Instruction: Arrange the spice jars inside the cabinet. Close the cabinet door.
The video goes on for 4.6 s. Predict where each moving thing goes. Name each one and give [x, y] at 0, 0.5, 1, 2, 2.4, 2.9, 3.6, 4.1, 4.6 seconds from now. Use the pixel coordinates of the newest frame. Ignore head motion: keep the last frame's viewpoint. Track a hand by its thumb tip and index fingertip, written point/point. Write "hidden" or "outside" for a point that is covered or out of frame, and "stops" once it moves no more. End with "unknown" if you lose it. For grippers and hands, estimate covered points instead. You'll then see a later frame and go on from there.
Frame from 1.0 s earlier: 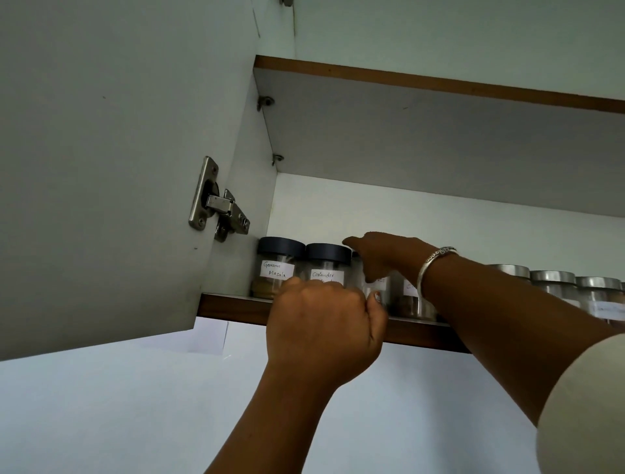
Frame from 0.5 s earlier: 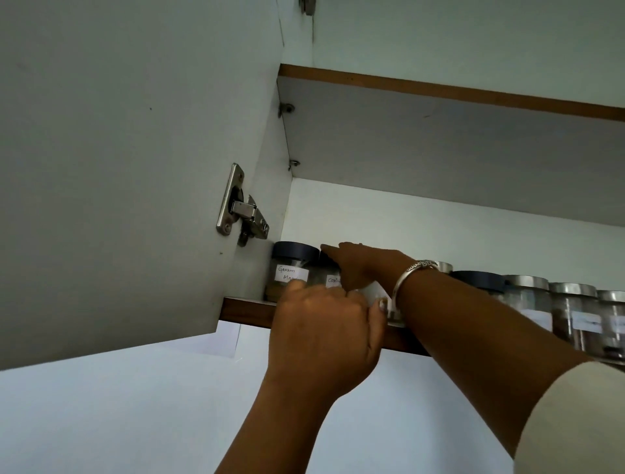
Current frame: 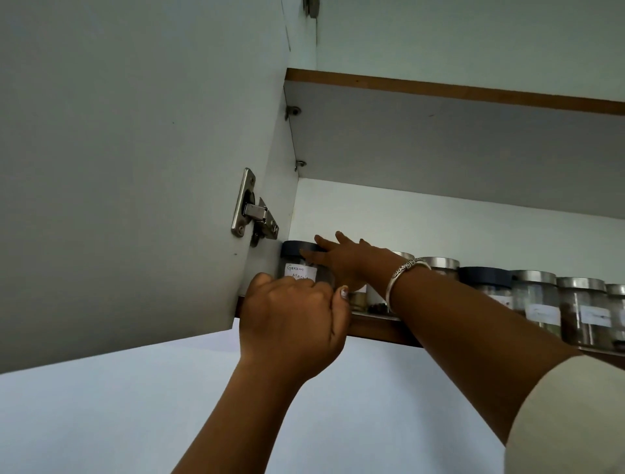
wooden cabinet door with white inner face: [132, 171] [132, 171] [132, 171] [132, 171] outside outside hidden hidden [586, 79]
left hand: [338, 286]/[322, 315] [339, 282]/[319, 310] [348, 300]/[329, 308] unknown
right hand: [330, 287]/[301, 246] [338, 295]/[344, 305] [376, 341]/[396, 308] unknown

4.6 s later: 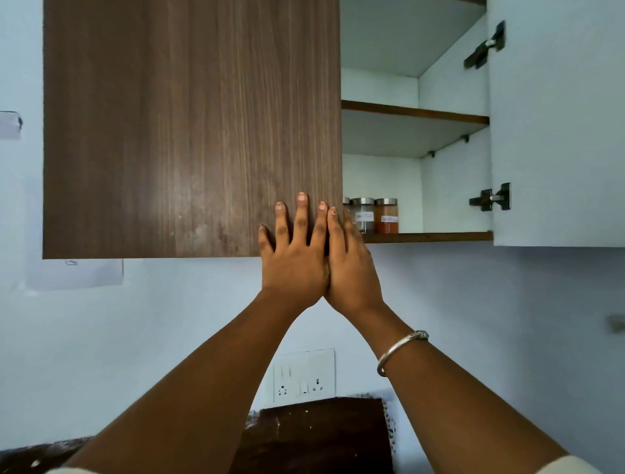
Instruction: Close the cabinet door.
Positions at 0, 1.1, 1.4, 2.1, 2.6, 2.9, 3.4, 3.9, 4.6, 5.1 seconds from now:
wooden cabinet door with white inner face and scuff mark: [559, 122] [559, 122] [559, 122] [559, 122] outside outside outside [496, 122] [448, 148] [458, 149]
left hand: [327, 248]/[319, 201] [341, 291]/[327, 244] [396, 318]/[397, 253] outside outside unknown
right hand: [315, 252]/[332, 206] [320, 300]/[333, 243] [400, 313]/[411, 249] outside outside unknown

